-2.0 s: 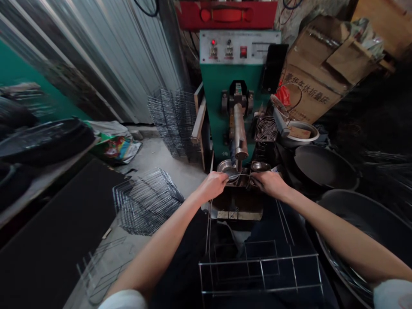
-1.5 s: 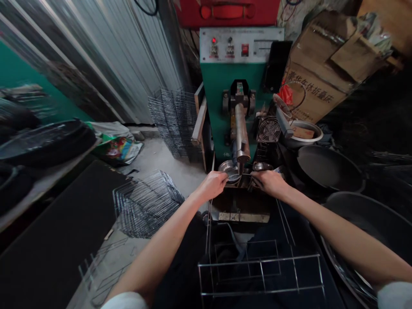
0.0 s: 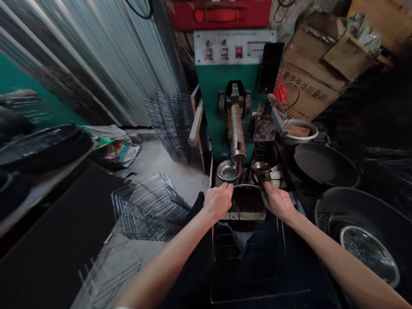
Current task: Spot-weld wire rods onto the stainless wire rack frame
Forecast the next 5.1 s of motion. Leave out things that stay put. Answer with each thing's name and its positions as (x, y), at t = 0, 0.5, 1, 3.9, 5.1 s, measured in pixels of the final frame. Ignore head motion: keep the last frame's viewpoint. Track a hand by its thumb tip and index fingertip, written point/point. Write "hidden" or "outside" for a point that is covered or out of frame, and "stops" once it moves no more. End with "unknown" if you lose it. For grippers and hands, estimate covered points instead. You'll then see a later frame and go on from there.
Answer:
stainless wire rack frame: (252, 253) (253, 256) (253, 256) (260, 250) (233, 234)
pliers: hidden hidden hidden (308, 271) (270, 234)
right hand: (263, 191)/(264, 189) (265, 193)/(265, 191) (267, 194)/(263, 190) outside/(293, 261) (263, 242)/(257, 236)

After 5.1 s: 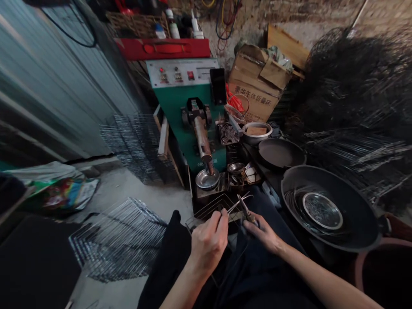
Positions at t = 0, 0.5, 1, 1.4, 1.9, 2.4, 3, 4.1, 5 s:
stainless wire rack frame: (216, 225) (219, 228) (225, 211) (228, 195) (221, 210) (232, 240) (228, 239) (230, 236) (237, 229)
pliers: (249, 215) (259, 216) hidden hidden hidden hidden hidden hidden hidden
left hand: (223, 217)/(227, 210) (221, 213)/(226, 206) (218, 196)/(220, 195) (220, 200)/(224, 191) (215, 210)/(216, 200) (196, 196)/(195, 200) (194, 193)/(198, 193) (192, 195)/(194, 194) (197, 186)/(198, 190)
right hand: (244, 223)/(240, 223) (255, 223)/(255, 225) unknown

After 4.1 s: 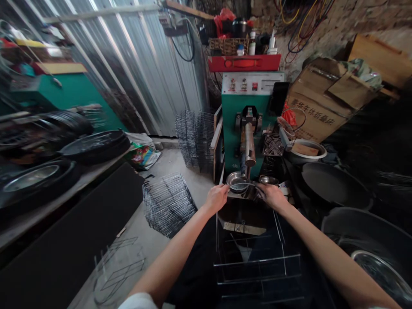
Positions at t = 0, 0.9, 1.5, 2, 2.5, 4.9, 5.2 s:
stainless wire rack frame: (252, 245) (261, 242) (260, 239) (261, 241) (264, 240) (236, 213) (229, 208)
left hand: (228, 190)/(230, 190) (234, 184)/(233, 188) (234, 182)/(234, 186) (235, 182)/(234, 186) (234, 182)/(233, 186) (228, 253)/(225, 213) (224, 236)/(221, 201)
right hand: (257, 190)/(255, 186) (263, 185)/(263, 186) (262, 184)/(261, 184) (262, 184)/(262, 184) (262, 184)/(262, 185) (365, 288)/(374, 288) (364, 257)/(376, 261)

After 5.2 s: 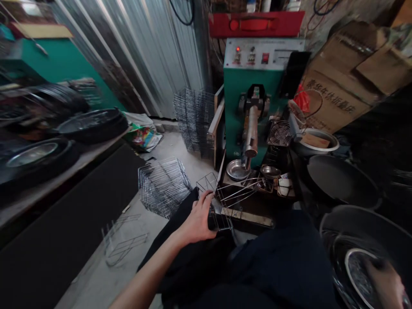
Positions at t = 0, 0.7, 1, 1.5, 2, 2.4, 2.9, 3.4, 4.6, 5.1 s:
stainless wire rack frame: (222, 201) (220, 204) (220, 197) (222, 191) (221, 186) (221, 182) (222, 181) (227, 182) (224, 179) (223, 190)
short wire rod: hidden (251, 186) (246, 184) (244, 179) (244, 175) (244, 172) (248, 173) (249, 172) hidden hidden
left hand: (215, 229)/(215, 193) (208, 232)/(206, 195) (212, 223)/(210, 188) (210, 215)/(213, 182) (209, 209)/(214, 181) (211, 204)/(213, 176) (209, 202)/(213, 173) (211, 199)/(214, 167) (217, 199)/(207, 172) (212, 223)/(207, 190)
right hand: (360, 258)/(373, 263) (260, 190)/(254, 188) (254, 189)/(247, 185) (250, 186)/(245, 182) (251, 183)/(245, 178) (250, 179)/(244, 174) (253, 176)/(252, 175) (254, 173)/(253, 172) unknown

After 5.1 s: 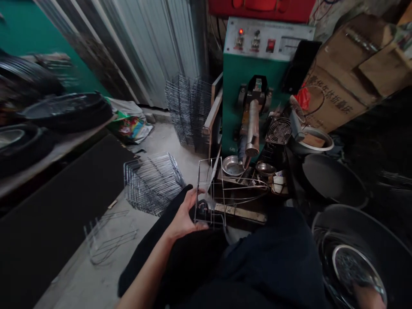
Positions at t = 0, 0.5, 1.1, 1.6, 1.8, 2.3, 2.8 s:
stainless wire rack frame: (220, 191) (215, 176) (217, 166) (212, 155) (213, 152) (211, 152) (214, 145)
short wire rod: hidden hidden (242, 181) (241, 173) (241, 172) (246, 173) (246, 168)
left hand: (208, 227)/(203, 191) (191, 224)/(190, 172) (195, 201)/(192, 158) (191, 185)/(190, 148) (191, 179)/(191, 145) (190, 174)/(193, 144) (189, 155)/(194, 134)

